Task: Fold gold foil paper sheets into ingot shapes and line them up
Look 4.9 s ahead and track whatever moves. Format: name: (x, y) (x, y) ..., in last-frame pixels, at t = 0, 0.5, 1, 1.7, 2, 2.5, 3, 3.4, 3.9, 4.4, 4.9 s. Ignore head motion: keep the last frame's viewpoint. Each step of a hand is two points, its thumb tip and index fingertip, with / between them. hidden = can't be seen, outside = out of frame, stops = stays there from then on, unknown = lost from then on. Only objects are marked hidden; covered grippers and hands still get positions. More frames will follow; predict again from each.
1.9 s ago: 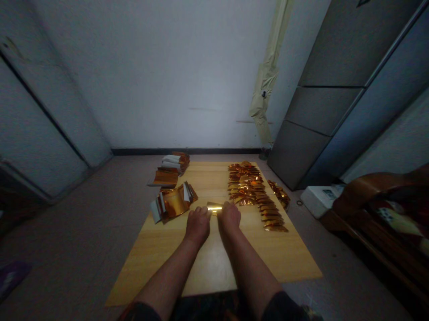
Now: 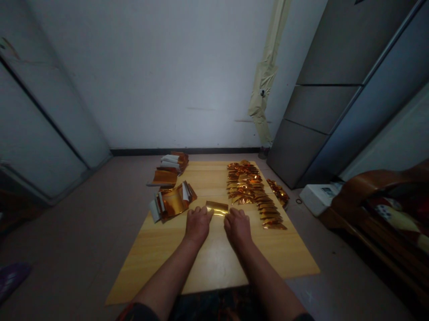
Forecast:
gold foil paper sheet with white back: (217, 209) (216, 212) (215, 212) (216, 213) (216, 215) (218, 215) (217, 217) (216, 216) (214, 216) (215, 220) (215, 221)
left hand: (209, 216)/(213, 213) (209, 216)/(214, 210) (213, 220)/(215, 220) (207, 225)/(212, 225) (206, 226)/(210, 227) (213, 227)/(219, 221) (214, 233)/(219, 223) stops
right hand: (226, 219)/(225, 220) (227, 215)/(222, 209) (228, 211)/(223, 212) (228, 220)/(221, 215) (226, 225)/(222, 222) (223, 228)/(223, 225) (224, 232)/(224, 227) (228, 214)/(225, 203) (223, 210)/(219, 203) (217, 219)/(216, 217) (219, 221)/(217, 217)

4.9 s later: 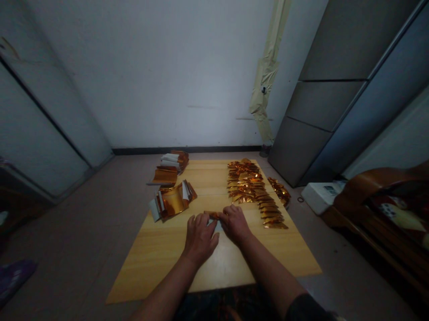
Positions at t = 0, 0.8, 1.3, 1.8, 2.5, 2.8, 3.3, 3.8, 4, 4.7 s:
right hand: (220, 220)/(217, 216) (217, 219)/(216, 216) (218, 220)/(218, 217) (227, 220)/(225, 214) (229, 227)/(222, 219) (225, 229)/(221, 228) (222, 227)/(220, 226) (226, 225)/(222, 225) (224, 221)/(222, 225) (223, 219)/(223, 223)

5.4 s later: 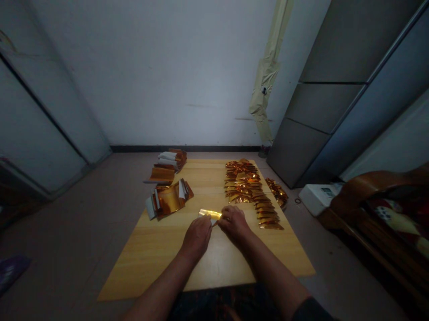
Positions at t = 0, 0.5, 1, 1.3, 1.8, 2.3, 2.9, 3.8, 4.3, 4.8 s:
left hand: (210, 225)/(213, 219) (209, 227)/(214, 220) (211, 228)/(216, 224) (210, 228)/(216, 225) (210, 229)/(215, 227) (212, 229)/(215, 228) (206, 218)/(206, 222) stops
right hand: (220, 220)/(219, 222) (220, 218)/(220, 220) (217, 219)/(220, 221) (219, 220)/(220, 220) (225, 219)/(221, 219) (224, 219)/(220, 217) (214, 232)/(212, 232) (213, 231)/(210, 233) (210, 229)/(208, 229) (209, 231)/(208, 229)

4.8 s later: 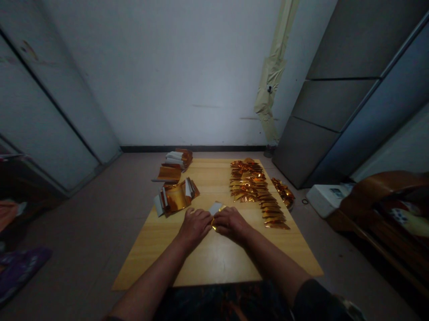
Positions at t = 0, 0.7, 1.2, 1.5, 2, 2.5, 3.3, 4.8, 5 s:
right hand: (215, 228)/(213, 227) (215, 225)/(214, 225) (218, 218)/(218, 222) (214, 217)/(218, 222) (216, 217)/(218, 221) (217, 217)/(218, 220) (218, 219)/(217, 218) (223, 229)/(222, 230) (224, 231)/(224, 230)

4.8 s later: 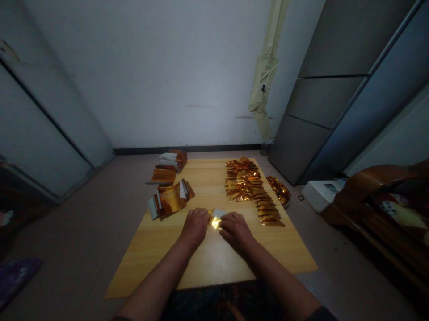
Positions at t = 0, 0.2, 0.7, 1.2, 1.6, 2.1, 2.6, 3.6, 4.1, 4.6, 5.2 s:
left hand: (209, 218)/(211, 220) (209, 223)/(214, 220) (208, 227)/(214, 220) (209, 222)/(212, 221) (211, 223)/(212, 220) (210, 220)/(212, 220) (209, 227)/(214, 223) (210, 231)/(214, 227) (214, 235)/(219, 222) (215, 236)/(217, 224) (213, 229)/(215, 223)
right hand: (219, 230)/(218, 230) (220, 231)/(220, 231) (219, 237)/(217, 234) (220, 230)/(220, 231) (220, 227)/(218, 227) (215, 224)/(213, 223) (222, 223)/(221, 227) (223, 220)/(224, 221) stops

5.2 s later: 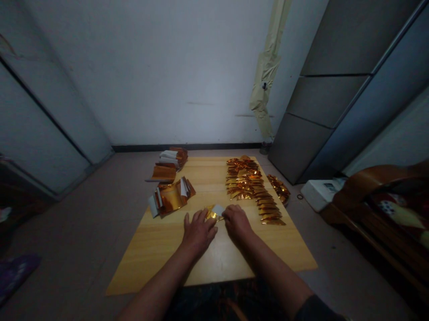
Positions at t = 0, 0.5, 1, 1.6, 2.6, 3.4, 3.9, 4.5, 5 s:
left hand: (214, 227)/(216, 221) (210, 221)/(214, 216) (209, 223)/(213, 219) (210, 225)/(215, 213) (214, 224)/(216, 212) (213, 225)/(215, 215) stops
right hand: (227, 218)/(222, 219) (222, 231)/(218, 230) (220, 226)/(219, 228) (221, 224)/(216, 227) (216, 220)/(217, 222) (224, 222)/(221, 217) (219, 219)/(219, 213) (219, 225)/(213, 223) (224, 224)/(224, 224)

